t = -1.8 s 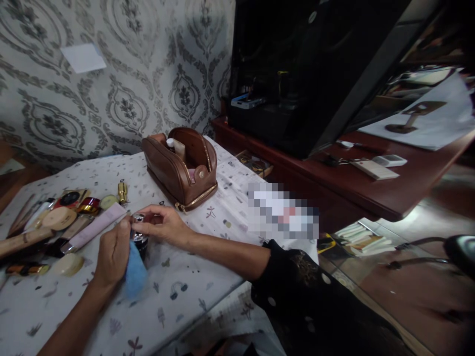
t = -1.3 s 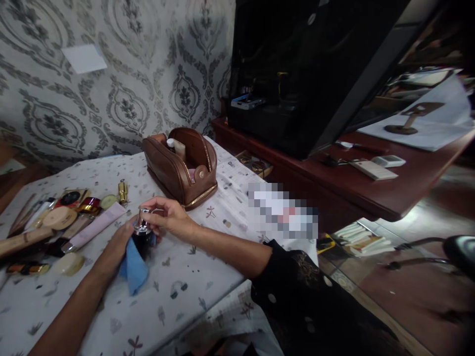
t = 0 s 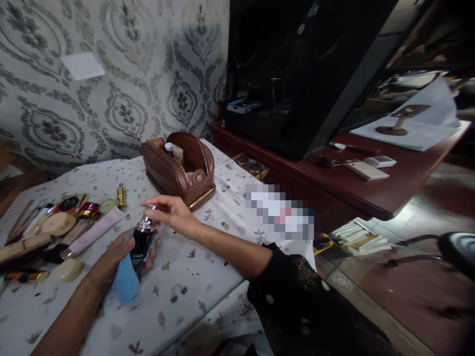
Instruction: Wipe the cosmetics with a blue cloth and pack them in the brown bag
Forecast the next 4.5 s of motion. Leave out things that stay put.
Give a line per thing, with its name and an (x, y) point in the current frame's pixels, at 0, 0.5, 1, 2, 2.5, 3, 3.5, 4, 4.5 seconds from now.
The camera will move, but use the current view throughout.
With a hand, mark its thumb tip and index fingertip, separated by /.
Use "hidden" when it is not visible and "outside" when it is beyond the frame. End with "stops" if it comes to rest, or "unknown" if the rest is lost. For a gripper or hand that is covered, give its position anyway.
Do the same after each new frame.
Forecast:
blue cloth: (126, 279) (131, 273) (134, 271) (114, 260) (133, 242) (157, 230) (140, 213) (137, 210) (130, 200)
black bottle with silver cap: (142, 240) (145, 237) (144, 247) (130, 242) (145, 222) (159, 201) (153, 214) (157, 222) (168, 202)
left hand: (137, 229)/(155, 232) (137, 222)/(147, 230) (145, 226)/(146, 220) (97, 214)/(111, 222) (132, 193)/(131, 209) (148, 203)/(145, 195) (136, 191)/(146, 203) (138, 177)/(137, 199) (118, 164)/(132, 190)
right hand: (142, 214)/(142, 208) (138, 220)/(144, 212) (135, 228)/(141, 210) (138, 227)/(133, 255) (127, 240)/(142, 227) (152, 195)/(147, 203) (153, 192)/(146, 213) (144, 205)/(150, 213) (154, 187)/(159, 188)

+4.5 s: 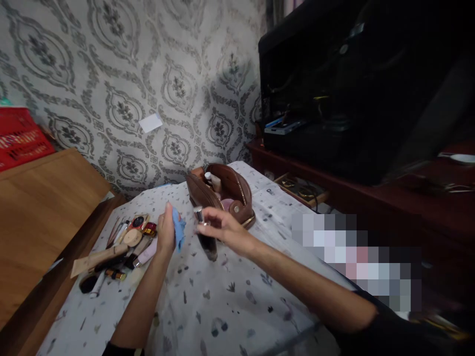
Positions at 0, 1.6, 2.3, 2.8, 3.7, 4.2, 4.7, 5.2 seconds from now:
blue cloth: (178, 229) (199, 231) hidden hidden (184, 193) (172, 231) (170, 246) (171, 266)
black bottle with silver cap: (206, 238) hidden hidden hidden (219, 183) stops
left hand: (171, 201)/(179, 220) (207, 203)/(218, 198) unknown
right hand: (196, 226)/(200, 224) (214, 184)/(214, 175) (218, 182)/(215, 179) (217, 182)/(214, 178) (215, 174)/(217, 174) (210, 176)/(208, 173) (207, 173)/(206, 169) (216, 203)/(226, 205)

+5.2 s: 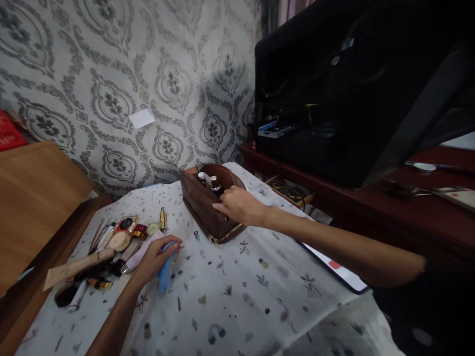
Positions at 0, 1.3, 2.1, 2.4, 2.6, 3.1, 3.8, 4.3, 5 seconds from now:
blue cloth: (165, 272) (127, 293) (133, 243) (131, 270) (128, 270) (119, 257) (116, 235) (119, 235) (50, 330)
square gold compact with black lid: (126, 223) (126, 223) (126, 223) (126, 223) (126, 223) (126, 223) (125, 215) (137, 213) (150, 231)
pink tube: (140, 254) (140, 254) (140, 254) (130, 259) (123, 263) (98, 274) (49, 275) stops
amber and black lipstick: (99, 284) (99, 284) (99, 284) (99, 284) (99, 284) hidden hidden hidden (89, 296)
left hand: (179, 242)/(182, 245) (152, 246)/(157, 235) (141, 218)/(142, 222) (159, 231)/(159, 228) (157, 240)/(157, 237) (128, 235)/(129, 231) (123, 216)/(119, 219) (134, 215)/(131, 209) (105, 311)/(104, 289)
right hand: (214, 204)/(223, 206) (180, 265)/(175, 262) stops

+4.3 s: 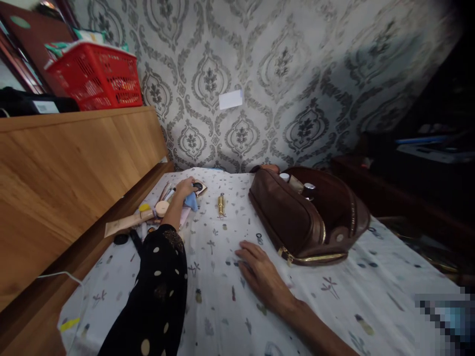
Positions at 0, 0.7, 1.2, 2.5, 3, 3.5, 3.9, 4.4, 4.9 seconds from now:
blue cloth: (191, 202) (158, 257) (159, 228) (179, 203) (191, 211) (191, 211) (191, 211) (191, 211) (203, 215)
square gold compact with black lid: (198, 188) (210, 210) (210, 210) (210, 210) (210, 210) (215, 212) (214, 236) (214, 254) (214, 254)
long beige tube: (128, 223) (128, 223) (128, 221) (141, 215) stops
round beige powder case: (162, 208) (162, 208) (169, 200) (177, 181) stops
left hand: (197, 188)/(195, 183) (167, 257)/(169, 240) (167, 221)/(169, 209) (205, 201)/(203, 198) (180, 217)/(179, 207) (218, 207)/(215, 204) (217, 225)/(211, 227) (207, 216)/(207, 215) (197, 214)/(202, 205)

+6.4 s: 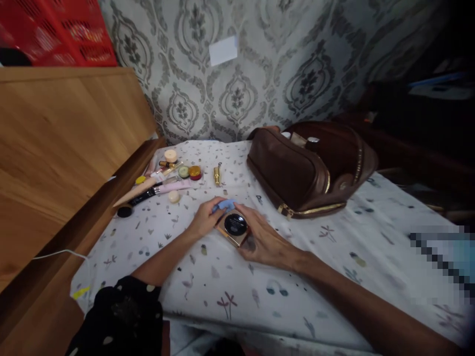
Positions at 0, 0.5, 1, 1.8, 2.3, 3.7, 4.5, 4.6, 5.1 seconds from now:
blue cloth: (224, 206) (230, 213) (236, 212) (214, 248) (224, 213) (272, 224) (267, 225) (264, 223) (278, 228)
square gold compact with black lid: (235, 226) (248, 224) (254, 225) (247, 224) (250, 223) (282, 228) (288, 229) (290, 232) (300, 233)
left hand: (227, 207)/(230, 204) (228, 209)/(227, 210) (226, 208)/(227, 205) (196, 252)/(210, 244) (215, 204)/(218, 199) (241, 229)/(238, 201) (237, 224)/(233, 205) (235, 221)/(231, 205) (241, 229)/(238, 206)
right hand: (242, 245)/(233, 203) (240, 241)/(239, 199) (238, 245)/(244, 205) (236, 236)/(234, 204) (240, 233)/(240, 203) (247, 235)/(249, 201) (249, 241)/(250, 205) (250, 241)/(252, 206) (250, 237)/(259, 219)

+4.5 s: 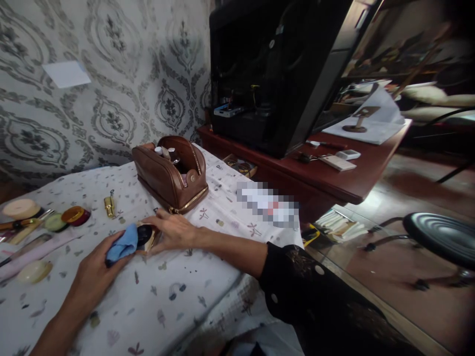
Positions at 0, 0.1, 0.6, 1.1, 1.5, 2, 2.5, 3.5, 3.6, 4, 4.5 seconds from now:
blue cloth: (123, 243) (122, 243) (131, 241) (122, 240) (130, 238) (132, 231) (146, 243) (147, 225) (148, 241) (125, 259) hidden
square gold compact with black lid: (145, 235) (146, 237) (150, 234) (145, 230) (149, 231) (147, 235) (159, 232) (151, 238) (152, 226) (142, 235) (131, 224)
left hand: (130, 250)/(125, 232) (127, 248)/(123, 233) (135, 253)/(130, 230) (123, 246)/(120, 233) (131, 246)/(130, 233) (135, 235)/(132, 219) (144, 250)/(155, 238) (141, 230)/(152, 222) (136, 251)/(156, 241) (112, 268)/(130, 258) unknown
right hand: (146, 260)/(140, 223) (146, 259)/(143, 223) (142, 256)/(153, 231) (143, 249)/(151, 224) (149, 249)/(149, 226) (149, 248)/(150, 229) (152, 247)/(147, 223) (152, 247)/(148, 206) (155, 245)/(147, 211) (146, 251)/(138, 227) (121, 239)/(132, 219)

